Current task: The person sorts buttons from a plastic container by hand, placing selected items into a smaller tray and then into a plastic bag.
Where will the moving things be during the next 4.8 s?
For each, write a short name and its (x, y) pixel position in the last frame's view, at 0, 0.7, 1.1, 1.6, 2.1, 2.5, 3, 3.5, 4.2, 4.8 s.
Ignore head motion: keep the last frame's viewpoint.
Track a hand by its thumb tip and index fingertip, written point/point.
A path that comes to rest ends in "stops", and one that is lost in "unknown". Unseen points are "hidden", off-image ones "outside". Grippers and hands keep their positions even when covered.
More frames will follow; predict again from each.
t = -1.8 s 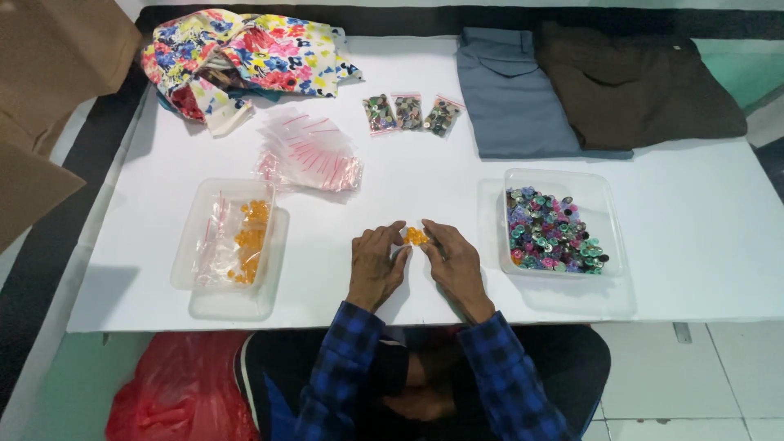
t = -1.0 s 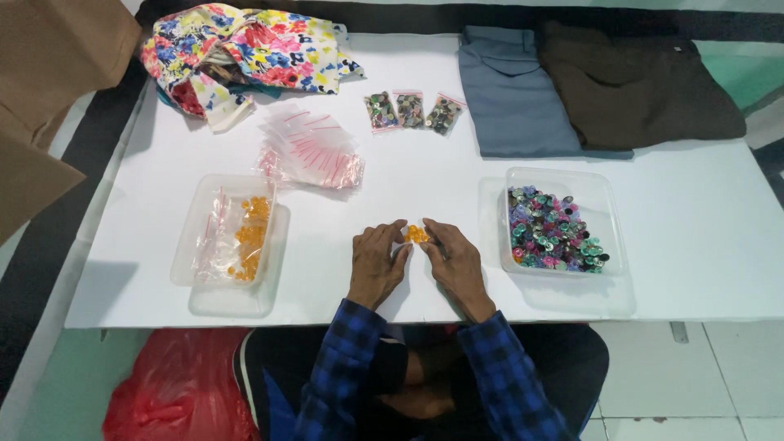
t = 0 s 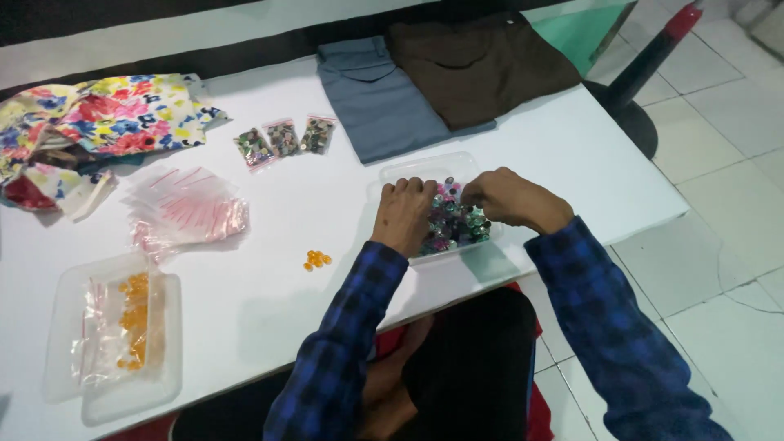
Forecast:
left hand: (422, 215)/(429, 196) (411, 213)/(433, 181) (413, 206)/(430, 179) (417, 217)/(428, 187) (432, 210)/(431, 194) (413, 204)/(427, 189) (415, 200)/(419, 175) (438, 206)/(435, 192) (413, 187)/(410, 183) (413, 191)/(411, 184)
right hand: (482, 201)/(467, 205) (464, 186)/(448, 186) (473, 205)/(466, 199) (467, 209)/(461, 206) (438, 198)/(435, 190) (448, 190)/(440, 185) (426, 229)/(420, 225) (437, 196)/(435, 189) (428, 227)/(426, 215) (426, 227)/(427, 215)

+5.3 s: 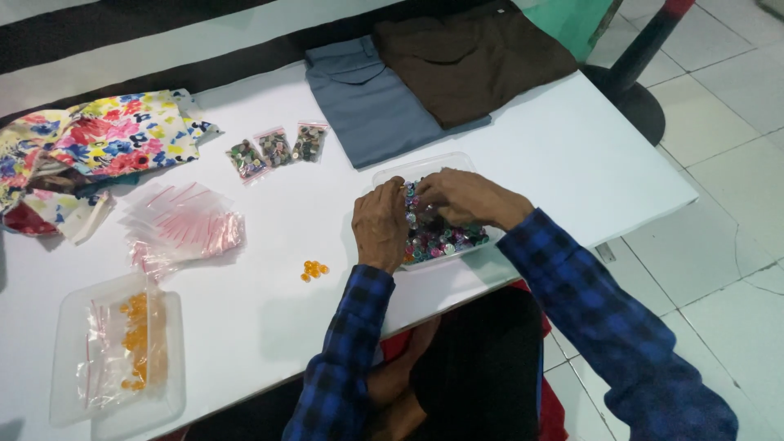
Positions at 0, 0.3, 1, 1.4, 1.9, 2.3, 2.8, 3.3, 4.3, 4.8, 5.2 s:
left hand: (402, 192)/(403, 184) (402, 191)/(403, 185) (403, 191)/(404, 186) (408, 190)/(405, 188) (409, 191)/(404, 188) (409, 192)/(406, 186) (409, 191)/(406, 187) (411, 192)/(408, 186) (402, 201)/(400, 194) (309, 298)/(306, 294) (316, 289)/(303, 276)
right hand: (437, 211)/(424, 212) (424, 213)/(412, 205) (438, 205)/(431, 196) (449, 202)/(432, 188) (440, 217)/(438, 207) (439, 206)/(438, 196) (440, 211)/(434, 199) (430, 201)/(420, 190) (413, 201)/(401, 196) (327, 286)/(326, 280) (321, 281)/(319, 270)

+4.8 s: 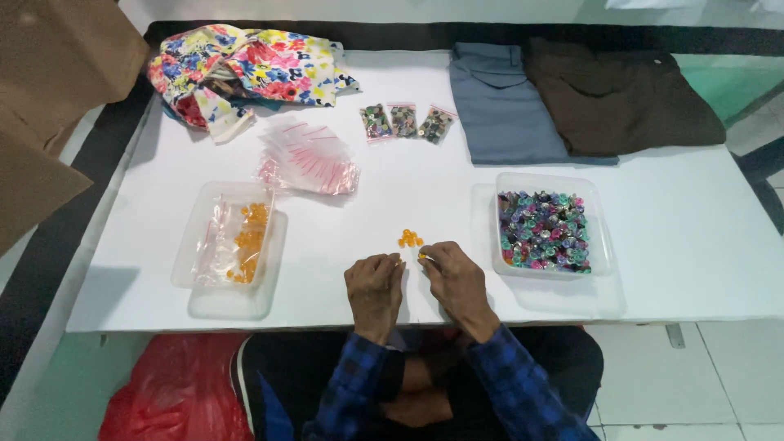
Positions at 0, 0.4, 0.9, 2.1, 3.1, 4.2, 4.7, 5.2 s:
small clear zip bag with red seal: hidden hidden hidden hidden (321, 146) (372, 184) (395, 195) (389, 198)
left hand: (401, 264)/(400, 259) (406, 259)/(401, 242) (408, 255)/(401, 238) (317, 192)/(310, 165) (305, 175)/(302, 149) (389, 197)/(385, 197) (397, 206)/(399, 200) (388, 206)/(386, 200)
right hand: (421, 259)/(422, 254) (415, 253)/(417, 243) (415, 256)/(422, 238) (339, 169)/(336, 149) (333, 136)/(327, 133) (384, 196)/(390, 178) (403, 193)/(401, 178) (397, 199)/(409, 183)

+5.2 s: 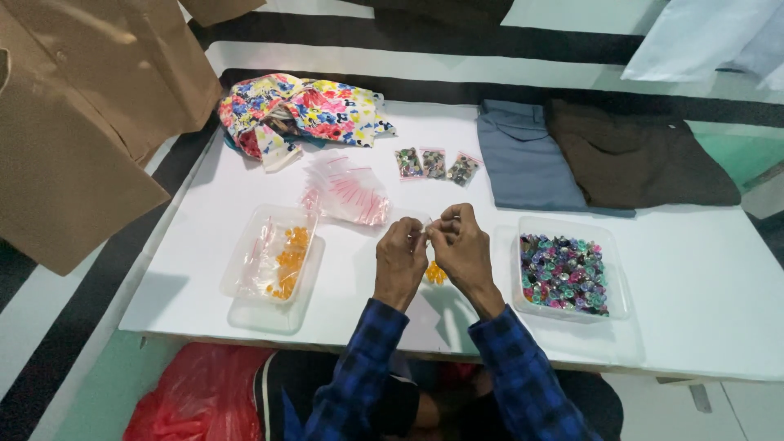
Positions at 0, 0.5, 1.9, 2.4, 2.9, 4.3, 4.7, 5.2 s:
small clear zip bag with red seal: (424, 229) (423, 228) (431, 284) (427, 297) (410, 270) (413, 265) stops
left hand: (421, 236)/(421, 231) (412, 235)/(417, 233) (432, 298)/(435, 274) (421, 300)/(420, 293) (397, 280)/(396, 274) (404, 273)/(402, 265) (410, 274)/(409, 264) (405, 273)/(407, 261)
right hand: (431, 230)/(443, 217) (435, 231)/(439, 209) (445, 297)/(437, 296) (443, 307)/(437, 306) (423, 273)/(408, 247) (449, 268)/(443, 263) (423, 256)/(421, 246) (433, 254)/(426, 250)

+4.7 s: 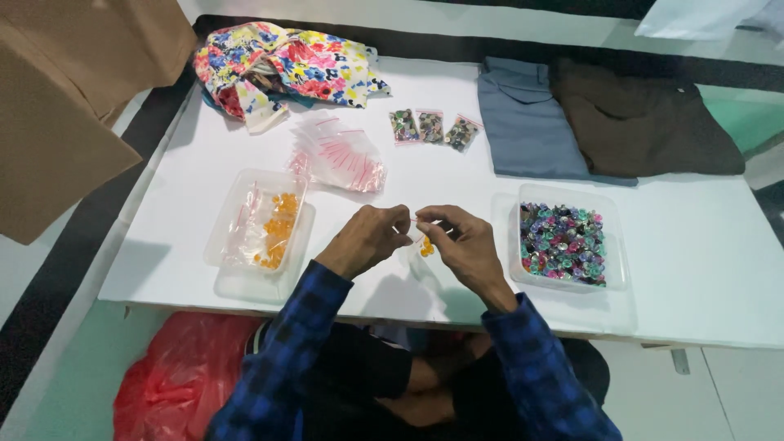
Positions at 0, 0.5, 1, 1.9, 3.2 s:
right hand: (420, 224)/(418, 213) (430, 222)/(423, 218) (443, 246)/(432, 236) (421, 230)/(415, 215) (424, 226)/(415, 216)

